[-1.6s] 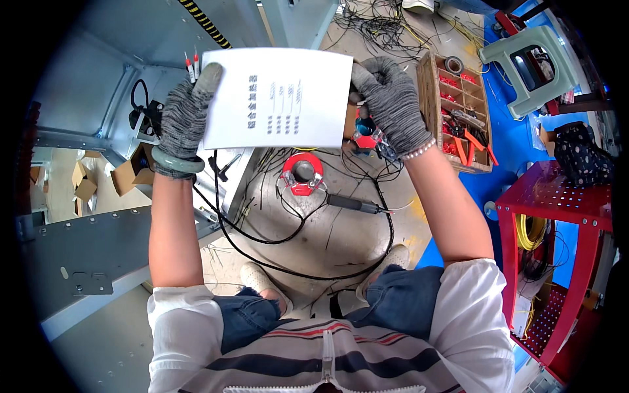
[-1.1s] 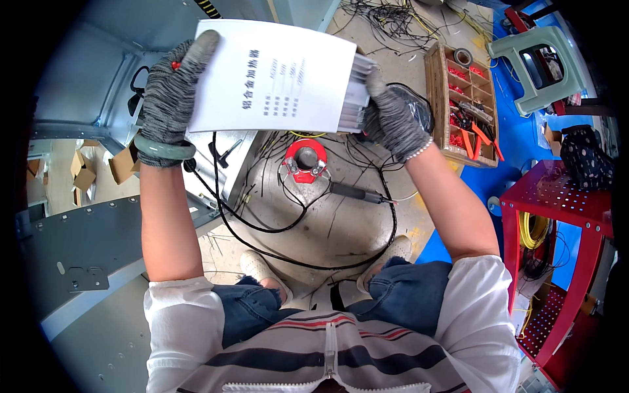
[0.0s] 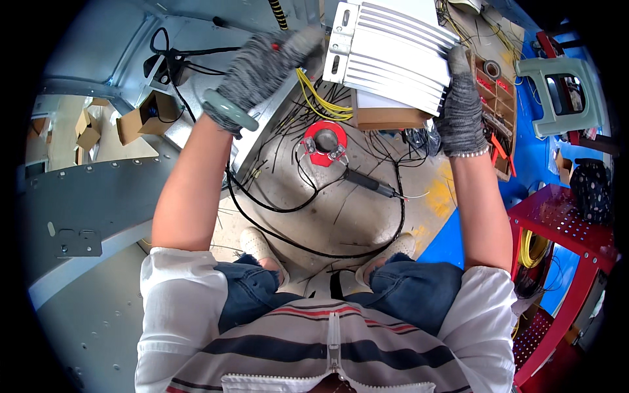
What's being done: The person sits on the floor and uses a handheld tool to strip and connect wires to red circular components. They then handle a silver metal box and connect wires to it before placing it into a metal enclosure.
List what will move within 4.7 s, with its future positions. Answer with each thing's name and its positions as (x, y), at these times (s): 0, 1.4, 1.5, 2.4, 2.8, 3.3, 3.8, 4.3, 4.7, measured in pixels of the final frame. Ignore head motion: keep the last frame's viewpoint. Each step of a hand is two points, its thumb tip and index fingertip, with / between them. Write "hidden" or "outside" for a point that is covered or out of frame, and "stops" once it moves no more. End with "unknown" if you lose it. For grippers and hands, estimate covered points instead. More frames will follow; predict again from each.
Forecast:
silver finned aluminum heater: (391, 54) (329, 79) (340, 103) (278, 120) (285, 121) (306, 93) (285, 87) (289, 68) (304, 69)
dark gray electric screwdriver: (370, 183) (370, 183) (370, 183) (369, 181) (379, 188) (389, 125) (367, 131) (346, 146) (348, 146)
black wire pair with red ferrules: (275, 46) (228, 82) (214, 87) hidden hidden hidden hidden hidden hidden
left hand: (321, 45)/(312, 51) (262, 73)/(255, 68) (249, 79)/(233, 60) (279, 120)/(283, 117) (277, 112)/(281, 115) (293, 86)/(298, 85) (277, 80)/(287, 78) (289, 66)/(291, 55) (299, 69)/(303, 56)
right hand: (454, 49)/(431, 47) (353, 69)/(348, 68) (359, 90)/(356, 82) (360, 167)/(361, 153) (368, 188)/(363, 171) (441, 113)/(416, 113) (391, 161)/(377, 143) (379, 168)/(373, 145) (379, 167)/(374, 148)

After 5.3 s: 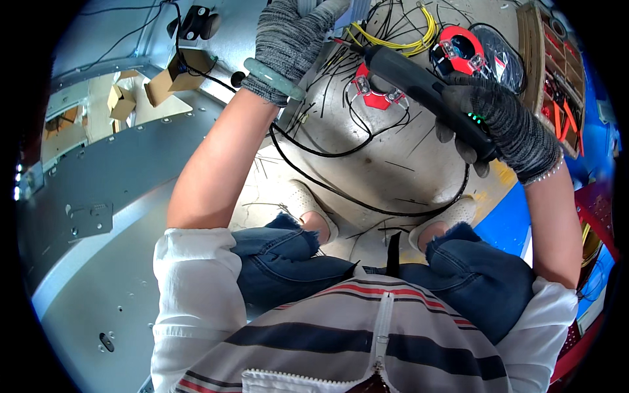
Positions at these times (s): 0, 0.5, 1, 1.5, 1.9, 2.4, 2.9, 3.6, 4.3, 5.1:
silver finned aluminum heater: (344, 10) (347, 21) (341, 23) (329, 20) (345, 23) (354, 25) (345, 17) (430, 55) (438, 54) outside
dark gray electric screwdriver: (425, 94) (425, 91) (425, 91) (434, 84) (436, 82) (440, 87) (462, 77) (496, 36) (505, 29) outside
black wire pair with red ferrules: hidden hidden hidden hidden hidden hidden hidden (88, 72) hidden outside
left hand: outside (345, 1)/outside outside outside (344, 5)/outside (354, 9)/outside outside (275, 18)/(262, 13) unknown
right hand: (450, 89)/(442, 113) (446, 93)/(439, 97) (452, 94)/(439, 82) (460, 91)/(447, 79) (455, 96)/(450, 90) (456, 95)/(450, 84) (490, 95)/(474, 85) (474, 60)/(471, 41) (481, 53)/(478, 26) unknown

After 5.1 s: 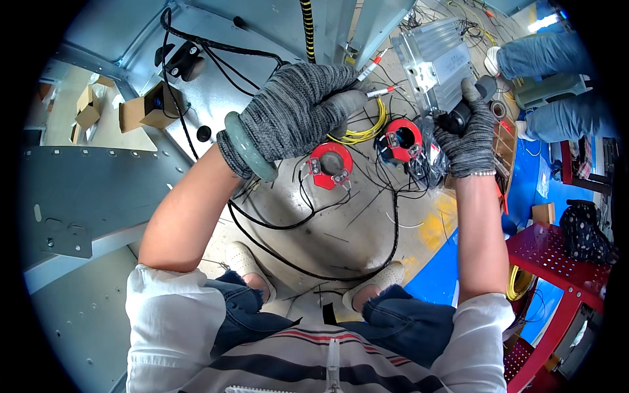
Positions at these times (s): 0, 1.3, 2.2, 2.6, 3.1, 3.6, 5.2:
silver finned aluminum heater: (435, 64) (426, 50) (424, 50) (424, 50) (427, 56) (417, 53) (354, 97)
dark gray electric screwdriver: (470, 104) (470, 96) (458, 105) (456, 106) (466, 101) (479, 86) (415, 109)
black wire pair with red ferrules: (374, 81) (367, 65) (365, 70) (365, 76) (371, 80) (366, 84) (311, 141)
left hand: (354, 98)/(359, 86) (364, 90)/(362, 65) (351, 78)/(353, 62) (351, 81)/(354, 69) (364, 82)/(359, 70) (358, 91)/(353, 83) (323, 91)/(330, 102)
right hand: (464, 80)/(457, 81) (461, 69)/(457, 71) (456, 71)/(451, 80) (456, 71)/(450, 80) (454, 72)/(457, 76) (455, 72)/(453, 72) (377, 107)/(378, 109)

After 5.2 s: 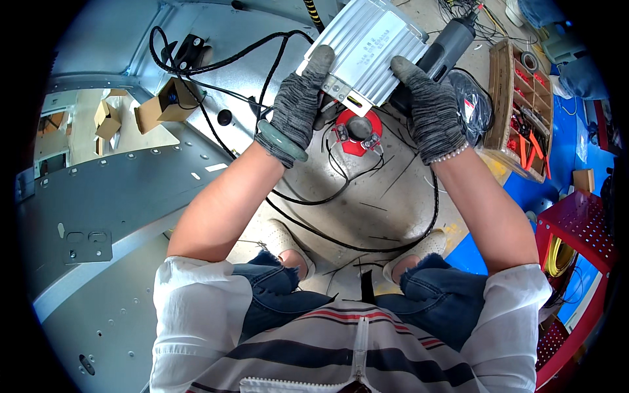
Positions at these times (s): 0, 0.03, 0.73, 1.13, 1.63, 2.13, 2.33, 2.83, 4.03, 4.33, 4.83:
silver finned aluminum heater: (366, 53) (366, 53) (317, 24) (325, 23) (330, 27) (327, 31) (331, 30) (341, 36) (325, 40) stops
dark gray electric screwdriver: (438, 59) (438, 59) (446, 76) (402, 127) (396, 128) (395, 127) (396, 128) (399, 146) (394, 147) (384, 143) (390, 148)
black wire pair with red ferrules: (322, 106) (322, 106) (289, 70) (297, 62) (301, 63) (300, 64) (304, 63) (315, 74) (297, 69) (294, 74) hidden
left hand: (326, 51)/(341, 63) (329, 53)/(342, 63) (294, 22)/(309, 31) (294, 19)/(303, 37) (302, 21)/(305, 48) (302, 10)/(311, 31) (306, 29)/(302, 45) (328, 38)/(314, 32) (305, 25)/(311, 26) (296, 25)/(307, 26) (316, 36)/(312, 24)
right hand: (394, 61)/(397, 64) (393, 61)/(397, 64) (437, 96)/(432, 98) (418, 146)/(408, 130) (410, 142)/(401, 135) (413, 142)/(402, 131) (411, 143)/(401, 134) (423, 139)/(395, 143) (403, 153)/(390, 132) (391, 148)/(377, 130) (396, 157)/(380, 129)

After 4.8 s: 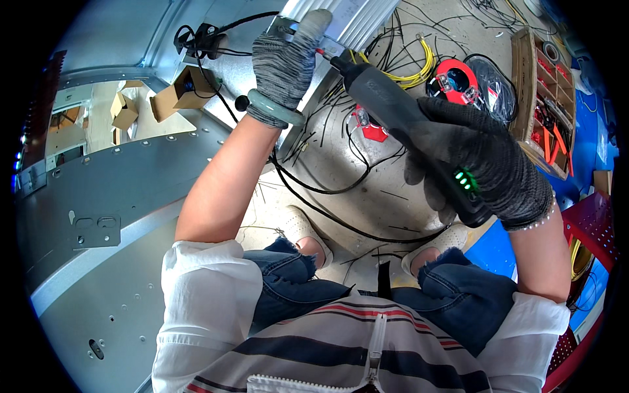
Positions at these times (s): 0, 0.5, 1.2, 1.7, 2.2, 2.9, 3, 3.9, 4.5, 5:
silver finned aluminum heater: (342, 20) (363, 14) (374, 31) (254, 63) (228, 20) (245, 9) stops
dark gray electric screwdriver: (411, 130) (417, 137) (416, 130) (432, 138) (435, 148) (494, 160) (519, 146) hidden hidden hidden
long black wrapped cable: (362, 234) (362, 234) (362, 234) (362, 234) (362, 234) (362, 234) (362, 234) (362, 234) (376, 228) (358, 223)
left hand: (328, 12)/(324, 3) (361, 37)/(339, 35) (360, 49)/(339, 47) (241, 57)/(240, 54) (211, 15)/(211, 23) (246, 7)/(231, 3) (257, 14)/(240, 6) (332, 151)/(325, 134) (287, 168)/(290, 171) (268, 122)/(270, 125)
right hand: (417, 138)/(400, 110) (426, 137)/(410, 138) (424, 147)/(415, 128) (431, 150)/(434, 141) (434, 159)/(439, 158) (480, 171)/(490, 171) (504, 153)/(512, 159) (454, 91)/(461, 77) (425, 117)/(421, 100) (386, 113)/(402, 93)

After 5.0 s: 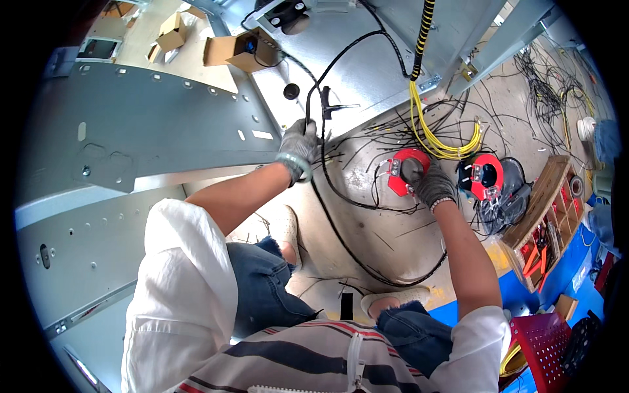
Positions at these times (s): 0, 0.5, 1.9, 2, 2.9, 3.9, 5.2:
red ring current transformer: (408, 172) (408, 172) (408, 172) (408, 172) (398, 151) (290, 35) outside
red ring current transformer: (485, 177) (485, 177) (519, 213) (520, 216) (484, 261) (360, 68) (371, 63)
long black wrapped cable: (369, 270) (369, 247) (372, 272) (372, 272) (375, 280) (341, 213) (317, 217)
left hand: (310, 125)/(309, 127) (269, 63)/(264, 52) (316, 216)/(314, 212) (329, 206)/(325, 201) (384, 155)/(379, 145) (275, 36)/(265, 24) outside
right hand: (414, 171)/(436, 159) (421, 189)/(430, 176) (521, 233)/(534, 213) (520, 242)/(535, 215) (476, 296)/(509, 259) (343, 87)/(359, 76) (372, 95)/(365, 104)

